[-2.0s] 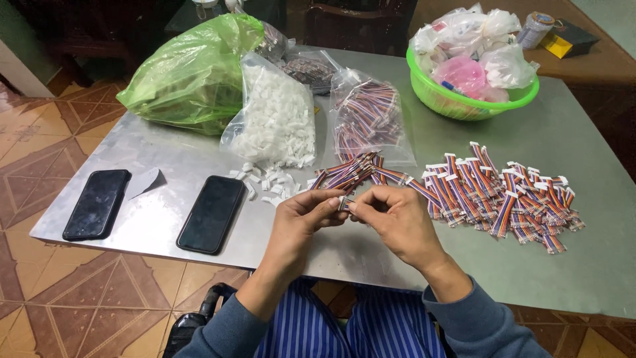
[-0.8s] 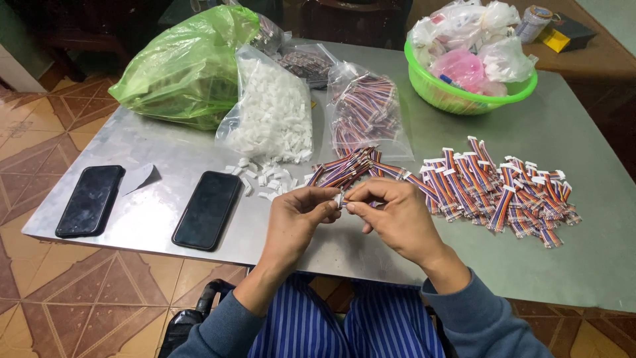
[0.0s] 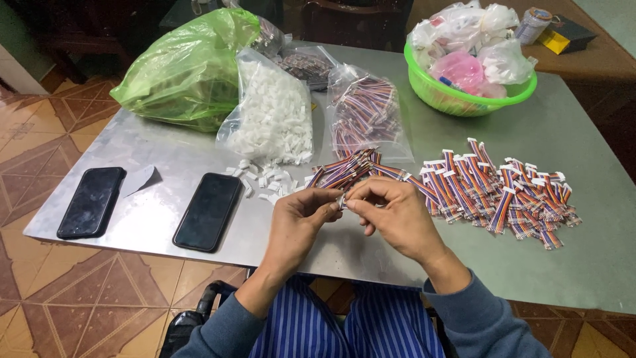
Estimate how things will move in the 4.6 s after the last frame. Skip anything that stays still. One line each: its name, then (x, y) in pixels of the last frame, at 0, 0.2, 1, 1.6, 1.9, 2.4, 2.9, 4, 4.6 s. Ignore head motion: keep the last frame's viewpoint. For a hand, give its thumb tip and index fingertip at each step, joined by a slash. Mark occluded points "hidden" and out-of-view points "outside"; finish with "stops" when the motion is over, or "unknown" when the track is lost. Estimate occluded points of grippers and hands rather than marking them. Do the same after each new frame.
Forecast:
multicolored ribbon cable: (351, 203) (350, 202) (352, 202) (350, 214) (346, 211) (344, 206) (347, 206) (351, 224) (431, 177)
left hand: (340, 204)/(344, 191) (341, 204)/(342, 192) (338, 203)/(338, 192) (333, 191)/(339, 199) (335, 193)/(341, 201) (328, 192)/(334, 206) (331, 194)/(337, 205) (327, 191)/(331, 205) (375, 252)/(369, 222)
right hand: (351, 204)/(347, 206) (348, 203)/(347, 209) (345, 208)/(346, 210) (343, 203)/(340, 204) (345, 201)/(340, 208) (337, 205)/(338, 206) (337, 208)/(335, 210) (337, 211)/(335, 217) (405, 173)/(400, 168)

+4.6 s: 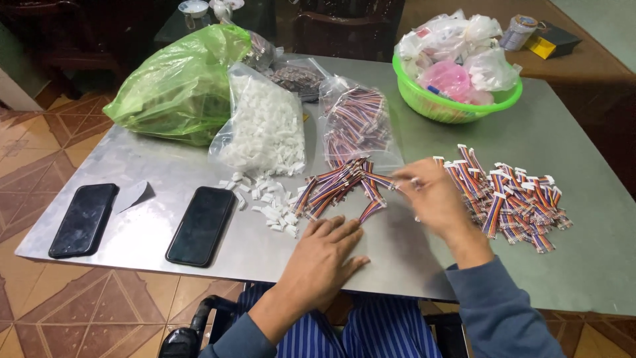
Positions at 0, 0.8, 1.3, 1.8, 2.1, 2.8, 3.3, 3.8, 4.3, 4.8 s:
multicolored ribbon cable: (371, 210) (345, 199) (340, 201) (338, 205) (346, 217) (340, 246) (347, 247) (329, 217) (341, 204) (355, 196)
left hand: (369, 260)/(362, 231) (342, 223)/(328, 207) (338, 223)/(332, 194) (332, 224)/(320, 180) (340, 235)/(331, 187) (336, 215)/(333, 213) (339, 217)/(336, 218) (324, 206)/(326, 212) (322, 201)/(318, 192) (291, 238)/(288, 232)
right hand: (397, 181)/(391, 176) (335, 217)/(340, 223) (334, 214)/(337, 216) (326, 218)/(331, 219) (337, 207)/(343, 208) (327, 232)/(334, 234) (332, 235)/(337, 236) (326, 217)/(324, 228) (335, 203)/(340, 216) (349, 195)/(351, 201)

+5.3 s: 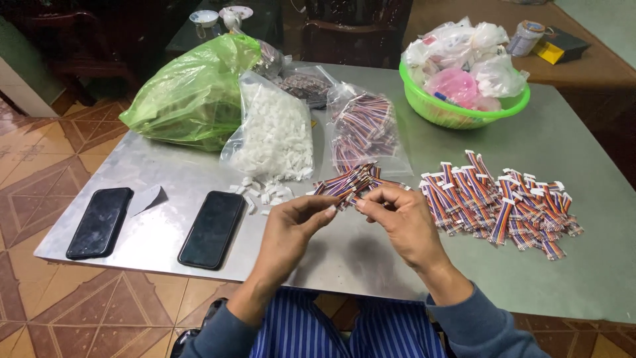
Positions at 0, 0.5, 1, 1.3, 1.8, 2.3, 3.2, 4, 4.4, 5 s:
multicolored ribbon cable: (362, 204) (355, 207) (353, 210) (350, 211) (351, 211) (354, 214) (356, 219) (355, 214) stops
small white plastic connector: (333, 208) (338, 206) (335, 204) (338, 206) (339, 207) (342, 211) stops
right hand: (358, 205)/(359, 210) (352, 207)/(349, 212) (351, 212)/(351, 218) (351, 213)/(347, 221) (350, 213)/(348, 220) (353, 216)/(351, 225) (355, 223)/(356, 229) (353, 217)/(349, 213) stops

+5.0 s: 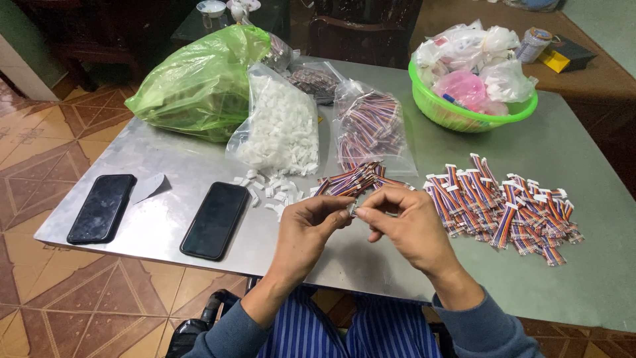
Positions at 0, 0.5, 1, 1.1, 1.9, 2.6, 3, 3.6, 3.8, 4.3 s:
multicolored ribbon cable: (361, 211) (361, 212) (364, 211) (364, 210) (375, 217) (374, 216) (363, 212) stops

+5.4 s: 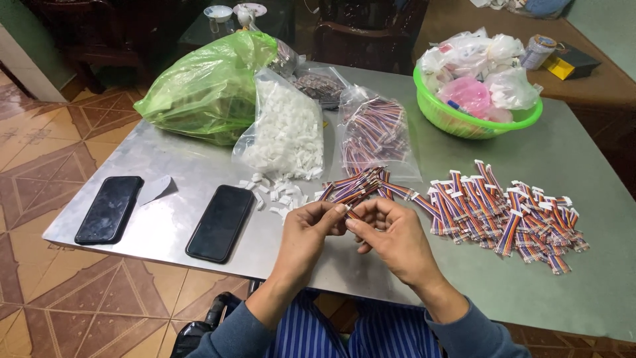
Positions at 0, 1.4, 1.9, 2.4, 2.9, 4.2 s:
multicolored ribbon cable: (358, 218) (357, 220) (354, 220) (354, 224) (375, 232) hidden
small white plastic connector: (347, 208) (348, 212) (345, 212) (347, 216) (361, 203) hidden
left hand: (344, 206)/(348, 211) (342, 210)/(343, 225) (339, 208)/(336, 229) (343, 212)/(340, 233) (314, 216)/(310, 208) (357, 226)/(339, 199)
right hand: (350, 224)/(350, 217) (346, 224)/(347, 229) (345, 223)/(346, 233) (345, 227)/(348, 240) (362, 211)/(362, 215) (345, 225)/(345, 218)

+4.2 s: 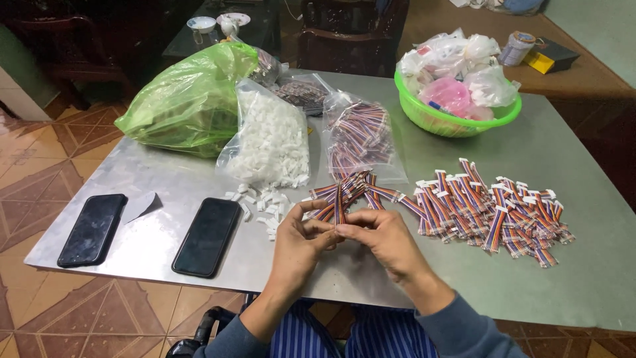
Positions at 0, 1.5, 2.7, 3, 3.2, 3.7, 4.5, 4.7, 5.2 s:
multicolored ribbon cable: (340, 210) (348, 255) (356, 211) (354, 213) (353, 214) (349, 217) (347, 222) stops
left hand: (345, 232)/(326, 205) (338, 228)/(335, 233) (287, 235)/(292, 226) (300, 248)/(300, 237) (305, 230)/(307, 223) (332, 225)/(330, 215) (331, 218)/(336, 209) stops
right hand: (332, 231)/(332, 224) (331, 236)/(334, 245) (351, 213)/(355, 218) (350, 214)/(353, 219) (349, 217)/(351, 221) (347, 221)/(350, 227) (345, 226)/(344, 231) (347, 225)/(345, 229) (349, 227)/(349, 234)

